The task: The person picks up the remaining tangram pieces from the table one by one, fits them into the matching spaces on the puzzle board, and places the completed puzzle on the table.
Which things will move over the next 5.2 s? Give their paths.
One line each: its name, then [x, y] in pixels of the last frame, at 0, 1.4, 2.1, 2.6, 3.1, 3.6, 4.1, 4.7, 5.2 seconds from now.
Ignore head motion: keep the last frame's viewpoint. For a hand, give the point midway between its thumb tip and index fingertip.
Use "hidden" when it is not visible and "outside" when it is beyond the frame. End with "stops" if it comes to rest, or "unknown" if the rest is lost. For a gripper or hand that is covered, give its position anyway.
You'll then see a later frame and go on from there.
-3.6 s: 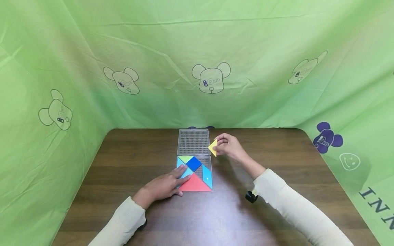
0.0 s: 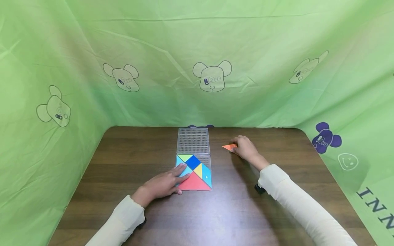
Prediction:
orange tangram triangle: [231, 148] [235, 145] [229, 142] [224, 142] [217, 144] [211, 149] [206, 156] stops
right hand: [235, 146] [239, 145] [233, 141] [229, 141] [222, 142] [215, 147] [209, 155] stops

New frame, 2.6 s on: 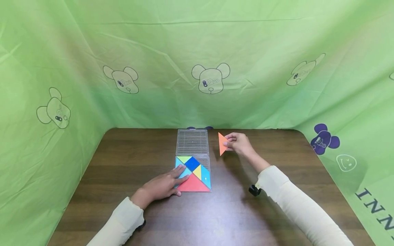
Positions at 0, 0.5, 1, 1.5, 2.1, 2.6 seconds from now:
orange tangram triangle: [223, 143] [216, 145] [210, 150] [205, 158] stops
right hand: [228, 142] [221, 144] [214, 149] [208, 156] stops

